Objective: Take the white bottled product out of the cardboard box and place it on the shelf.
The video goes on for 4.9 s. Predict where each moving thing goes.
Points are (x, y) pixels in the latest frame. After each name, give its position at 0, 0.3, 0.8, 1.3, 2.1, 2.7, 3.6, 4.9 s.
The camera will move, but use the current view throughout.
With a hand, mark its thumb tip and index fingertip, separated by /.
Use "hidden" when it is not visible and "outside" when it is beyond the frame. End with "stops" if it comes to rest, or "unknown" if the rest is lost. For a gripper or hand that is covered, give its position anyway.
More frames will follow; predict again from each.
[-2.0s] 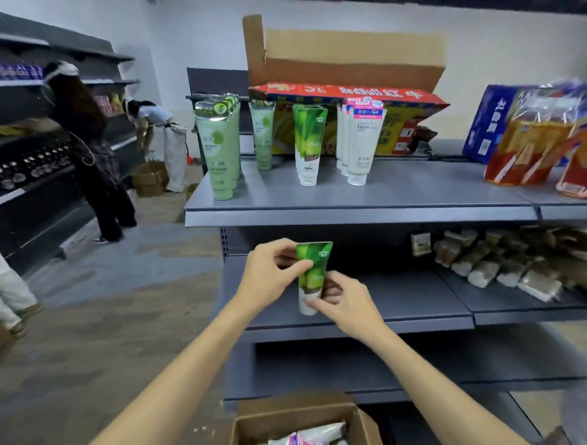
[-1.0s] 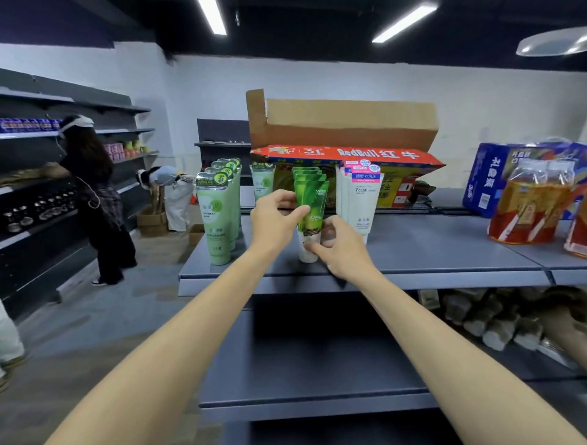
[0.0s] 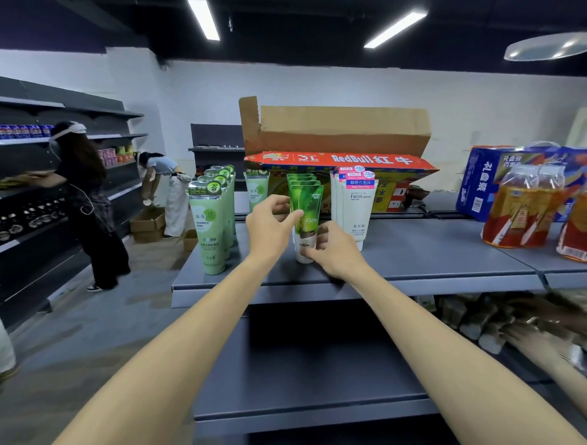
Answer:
white facial cleanser tube with pink label: hidden hidden hidden hidden outside outside outside (324, 409)
left hand: (301, 211)/(292, 201) (300, 206)/(290, 194) (319, 219)/(309, 211) (319, 254)/(310, 248) outside/(331, 436) outside outside (321, 408)/(317, 386)
right hand: (299, 251)/(315, 235) (302, 248)/(320, 233) (311, 258)/(331, 240) (322, 288)/(333, 278) outside outside outside (316, 441)/(324, 412)

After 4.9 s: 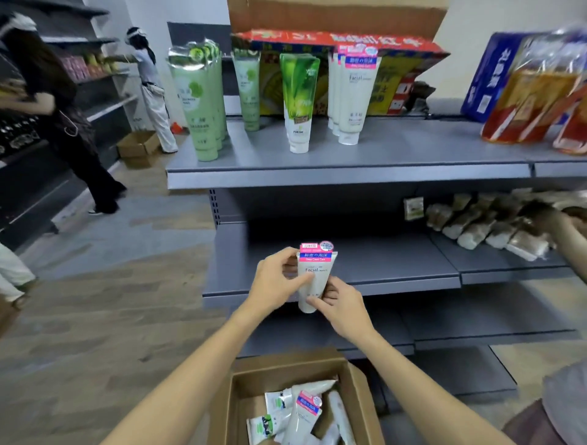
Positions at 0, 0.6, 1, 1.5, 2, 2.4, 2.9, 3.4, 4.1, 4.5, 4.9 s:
white facial cleanser tube with pink label: (314, 276) (358, 120) (366, 106) (365, 102) (365, 102) (365, 103) (365, 98) (370, 60) stops
left hand: (311, 275)/(308, 259) (359, 123)/(347, 108) (364, 106)/(359, 95) (364, 99)/(356, 89) (365, 97)/(356, 88) (365, 98)/(354, 89) (368, 88)/(350, 86) (384, 109)/(369, 106) (333, 283)/(335, 282) (306, 369)/(307, 368) (304, 403)/(304, 403)
right hand: (307, 301)/(314, 283) (347, 161)/(354, 143) (357, 137)/(365, 133) (358, 131)/(371, 124) (360, 130)/(370, 124) (359, 130)/(368, 123) (354, 135)/(368, 135) (367, 160)/(380, 152) (333, 328)/(344, 325) (326, 401)/(338, 394) (325, 423)/(333, 414)

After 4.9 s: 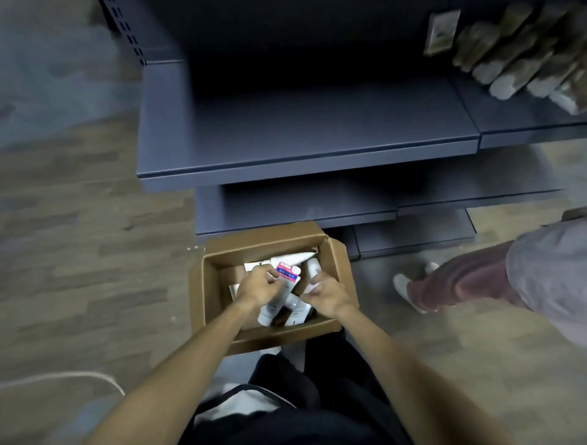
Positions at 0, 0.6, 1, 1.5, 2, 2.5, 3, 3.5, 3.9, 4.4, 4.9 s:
white facial cleanser tube with pink label: (279, 294) (279, 290) (287, 296) (294, 270) (315, 162) outside outside outside outside outside outside
left hand: (280, 280)/(281, 279) (278, 292)/(270, 282) (282, 303)/(279, 289) (288, 275)/(283, 264) (306, 170)/(300, 144) unknown
right hand: (302, 297)/(311, 287) (304, 307)/(312, 303) (307, 312)/(311, 303) (295, 297)/(303, 281) (301, 197)/(316, 164) outside outside outside outside outside (349, 114)/(359, 100)

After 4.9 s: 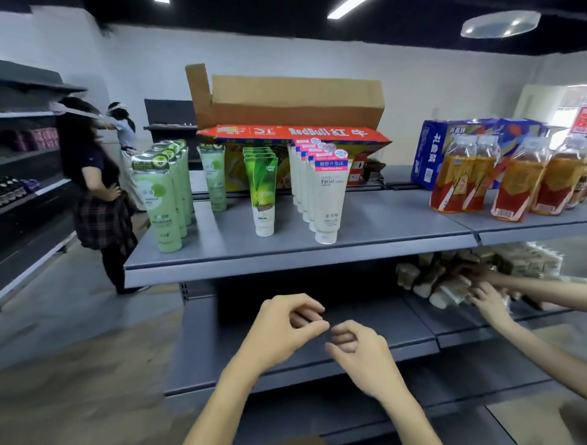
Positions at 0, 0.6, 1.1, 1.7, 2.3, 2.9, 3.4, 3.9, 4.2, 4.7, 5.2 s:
white facial cleanser tube with pink label: outside outside outside outside outside (307, 352) (397, 249) (399, 189) (381, 189) (365, 178) (353, 171)
left hand: (327, 324)/(326, 312) (303, 435)/(301, 427) outside outside outside (298, 352)/(299, 335) (391, 242)/(394, 228) (397, 191)/(400, 176) (380, 192)/(376, 178) (365, 188)/(355, 171) (353, 181)/(343, 165)
right hand: (324, 344)/(329, 334) outside outside outside outside (303, 397)/(304, 362) (388, 292)/(393, 267) (391, 223)/(394, 208) (375, 221)/(380, 213) (362, 208)/(367, 202) (354, 201)/(356, 195)

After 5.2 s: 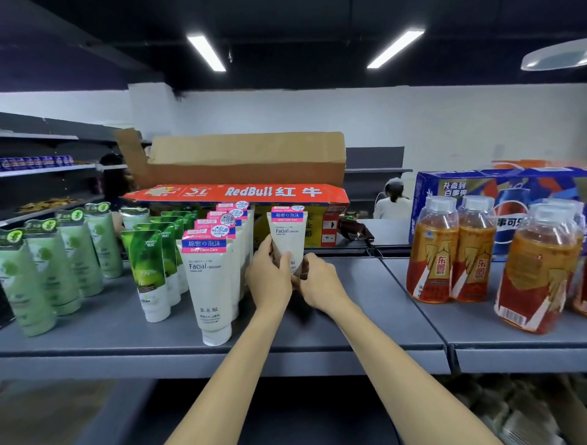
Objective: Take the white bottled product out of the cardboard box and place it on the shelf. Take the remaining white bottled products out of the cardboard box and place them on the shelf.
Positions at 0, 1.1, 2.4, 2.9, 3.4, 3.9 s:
left hand: (287, 252)/(276, 232) (287, 241)/(268, 222) (296, 274)/(291, 253) (262, 338)/(268, 310) outside/(214, 427) outside
right hand: (292, 275)/(299, 268) (296, 254)/(296, 262) (308, 295)/(322, 277) (272, 369)/(280, 352) outside outside

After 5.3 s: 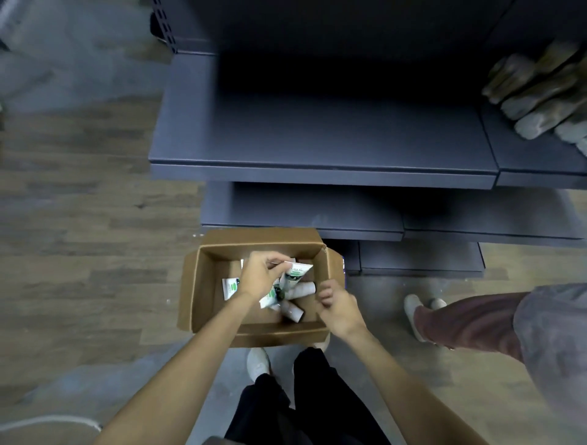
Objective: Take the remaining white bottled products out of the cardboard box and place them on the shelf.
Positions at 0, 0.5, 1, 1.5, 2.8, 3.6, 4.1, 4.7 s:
white tube with green cow label: (293, 274) (289, 255) (284, 187) outside hidden hidden hidden outside
left hand: (288, 269)/(293, 266) (278, 231)/(281, 228) (287, 189)/(287, 157) outside unknown
right hand: (320, 305)/(320, 292) (287, 281)/(294, 270) (282, 226)/(286, 208) (322, 88)/(332, 45) outside outside outside outside

